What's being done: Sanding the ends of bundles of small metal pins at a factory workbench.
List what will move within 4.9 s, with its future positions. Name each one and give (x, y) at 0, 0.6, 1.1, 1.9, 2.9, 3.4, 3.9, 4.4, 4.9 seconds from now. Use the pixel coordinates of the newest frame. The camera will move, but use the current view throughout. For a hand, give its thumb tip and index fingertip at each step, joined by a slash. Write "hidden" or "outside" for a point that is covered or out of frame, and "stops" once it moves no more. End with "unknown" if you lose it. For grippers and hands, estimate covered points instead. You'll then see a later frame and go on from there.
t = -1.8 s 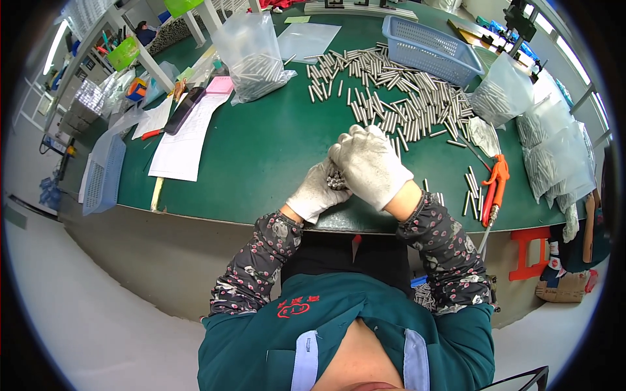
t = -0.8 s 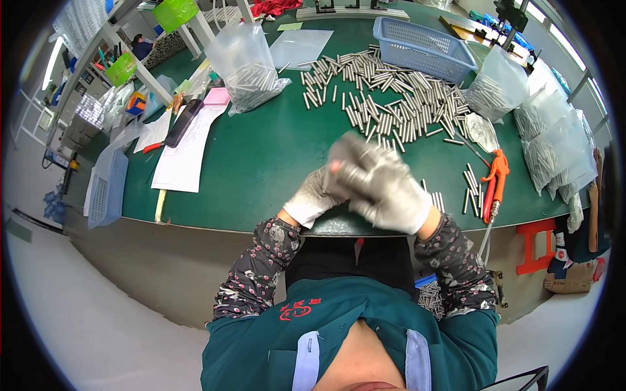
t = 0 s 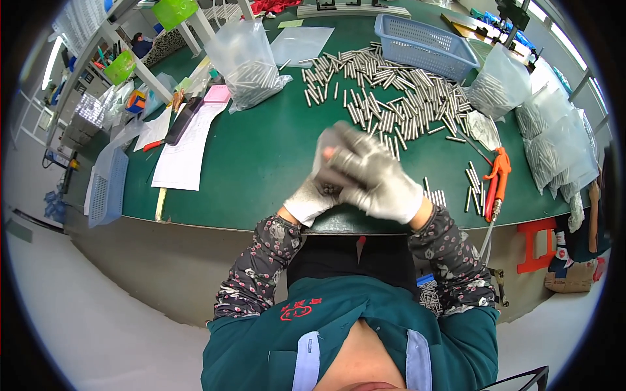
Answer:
dark brown sanding block: (337, 158) (377, 163) (379, 164) (376, 162) (389, 139) (380, 164) stops
left hand: (348, 206)/(352, 182) (349, 200)/(346, 167) (350, 202)/(346, 155) (343, 199)/(335, 147) (345, 197)/(338, 148) (346, 197)/(338, 148) (347, 200)/(341, 151) (347, 197)/(338, 148) (344, 196)/(336, 149)
right hand: (345, 190)/(332, 144) (373, 185)/(375, 150) (352, 189)/(348, 176) (362, 176)/(360, 167) (381, 156)/(382, 130) (375, 183)/(377, 152) (374, 186)/(375, 153) stops

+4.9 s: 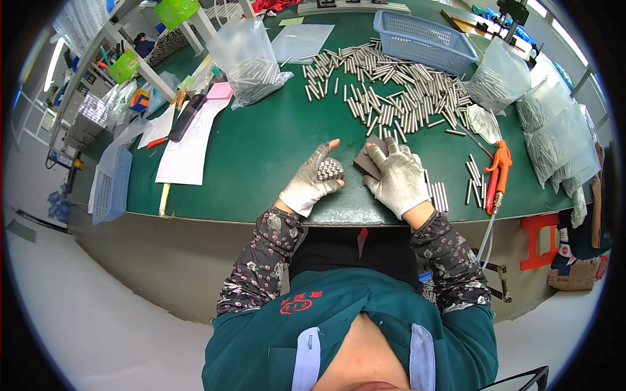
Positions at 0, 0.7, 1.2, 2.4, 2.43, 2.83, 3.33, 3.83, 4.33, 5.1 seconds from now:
dark brown sanding block: (377, 158) (343, 173) (370, 145) (380, 156) (380, 156) (380, 156) (380, 156) (374, 158) (370, 148) hidden
left hand: (343, 188)/(336, 142) (345, 189)/(324, 133) (344, 194)/(321, 132) (339, 193)/(328, 137) (339, 193)/(328, 137) (337, 191)/(322, 134) (340, 189)/(323, 135) (340, 190)/(322, 135) (341, 194)/(328, 139) (343, 194)/(332, 138)
right hand: (370, 178)/(373, 146) (351, 185)/(349, 150) (368, 161)/(369, 138) (337, 182)/(335, 169) (337, 182)/(335, 168) (336, 179)/(335, 167) (338, 179)/(336, 167) (368, 175)/(372, 136) (361, 164)/(364, 148) (339, 170)/(337, 162)

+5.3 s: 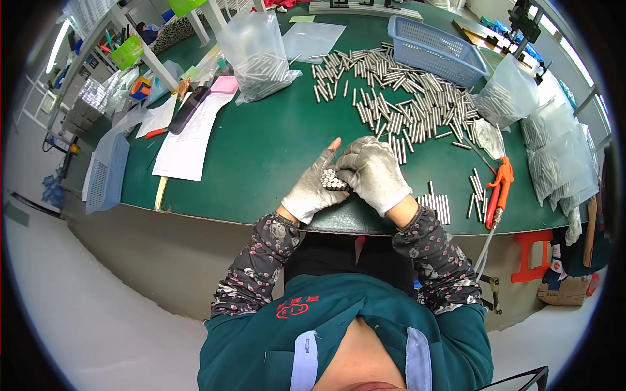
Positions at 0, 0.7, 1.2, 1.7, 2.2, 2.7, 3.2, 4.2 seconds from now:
bundle of metal pins: (334, 180) (332, 178) (332, 176) (334, 174) (332, 179) (317, 182) (321, 180) (344, 166)
dark brown sanding block: hidden hidden (379, 174) (382, 152) (386, 170) (393, 165) stops
left hand: (351, 200)/(342, 142) (346, 194)/(342, 167) (345, 190)/(342, 164) (344, 188)/(342, 162) (346, 192)/(341, 163) (338, 207)/(331, 164) (293, 175)/(285, 153) (365, 178)/(344, 139)
right hand: (341, 177)/(340, 170) (351, 171)/(354, 171) (371, 193)/(378, 154) (379, 180)/(372, 143) (360, 186)/(368, 156) (307, 193)/(315, 167) (326, 172)/(321, 167) (335, 163)/(320, 160)

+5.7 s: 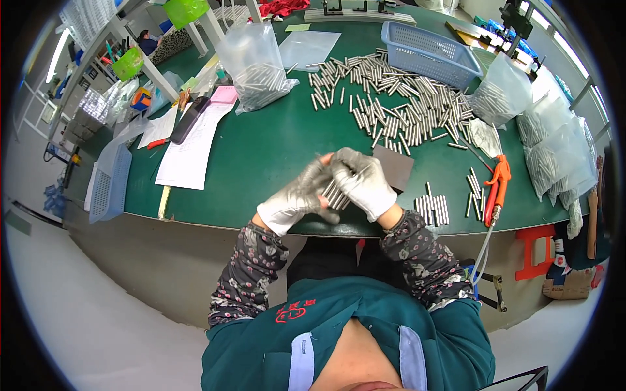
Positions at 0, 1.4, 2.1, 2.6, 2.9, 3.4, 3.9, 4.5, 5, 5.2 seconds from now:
bundle of metal pins: (336, 194) (327, 177) (336, 180) (326, 181) (326, 180) stops
dark brown sanding block: (391, 168) (407, 161) (387, 150) (393, 161) stops
left hand: (330, 205)/(338, 161) (338, 193)/(329, 164) (337, 190)/(332, 165) (336, 194)/(328, 165) (340, 195)/(331, 165) (348, 199)/(336, 160) (347, 195)/(334, 159) (347, 191)/(324, 147) stops
right hand: (335, 166)/(331, 167) (403, 173)/(396, 144) (363, 163)/(368, 152) (359, 178)/(363, 157) (337, 190)/(338, 172) (336, 187)/(336, 171) (333, 185)/(335, 169) (334, 181)/(337, 165) stops

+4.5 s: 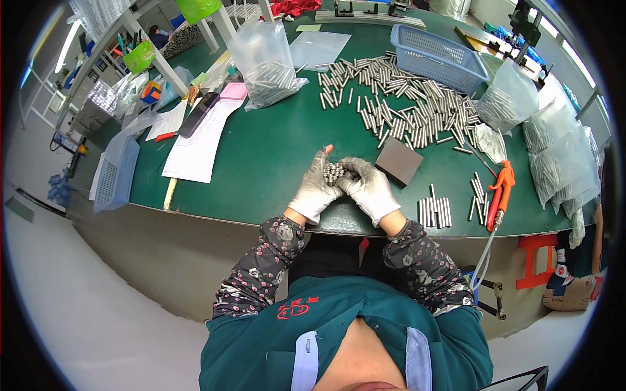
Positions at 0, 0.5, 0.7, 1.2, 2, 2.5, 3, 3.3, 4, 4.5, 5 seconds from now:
bundle of metal pins: (334, 173) (333, 174) (333, 175) (332, 176) (325, 178) (328, 178) (331, 179) (322, 173) (321, 173) stops
dark brown sanding block: (399, 161) (399, 161) (399, 161) (399, 161) (349, 179) (342, 175) (384, 164) (363, 173) (360, 164) (375, 160) (343, 174)
left hand: (351, 190)/(330, 146) (352, 191)/(329, 145) (349, 190)/(330, 148) (343, 187)/(335, 165) (341, 182)/(330, 159) (343, 191)/(336, 161) (341, 191)/(335, 167) (337, 182)/(327, 161) stops
right hand: (339, 180)/(342, 164) (341, 182)/(341, 165) (343, 181)/(341, 166) (344, 178)/(344, 165) (372, 184)/(357, 157) (366, 183)/(356, 151) (379, 184)/(385, 150) (357, 197)/(368, 159) (356, 179)/(366, 147) (363, 178)/(371, 148) (346, 190)/(353, 156)

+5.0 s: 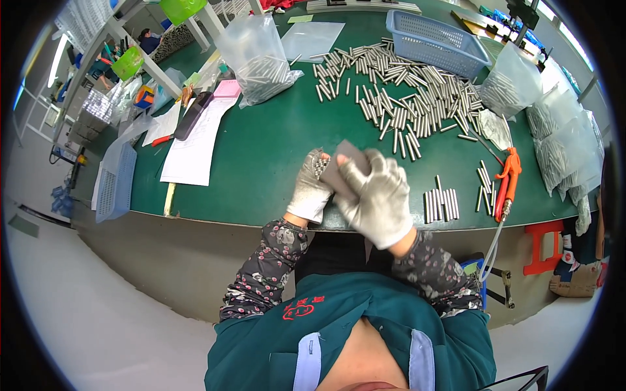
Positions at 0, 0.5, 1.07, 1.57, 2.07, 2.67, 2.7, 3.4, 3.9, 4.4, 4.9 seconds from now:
bundle of metal pins: (320, 168) (326, 168) (333, 170) (330, 170) (337, 171) stops
dark brown sanding block: (347, 169) (351, 171) (382, 163) (358, 172) (393, 145) (383, 163) (383, 162) (383, 162) (384, 140) (387, 156) (387, 157)
left hand: (341, 175)/(326, 153) (348, 178)/(333, 154) (349, 182)/(335, 155) (350, 182)/(335, 157) (350, 185)/(336, 155) (350, 188)/(339, 155) (350, 188)/(339, 154) (349, 185)/(338, 153) stops
right hand: (351, 185)/(357, 150) (362, 184)/(361, 147) (376, 181)/(381, 151) (360, 197)/(360, 159) (388, 166)/(392, 135) (378, 182)/(382, 152) (379, 182)/(382, 152) (379, 182)/(383, 151) (377, 162)/(381, 134) (379, 178)/(388, 147) (382, 179)/(390, 146)

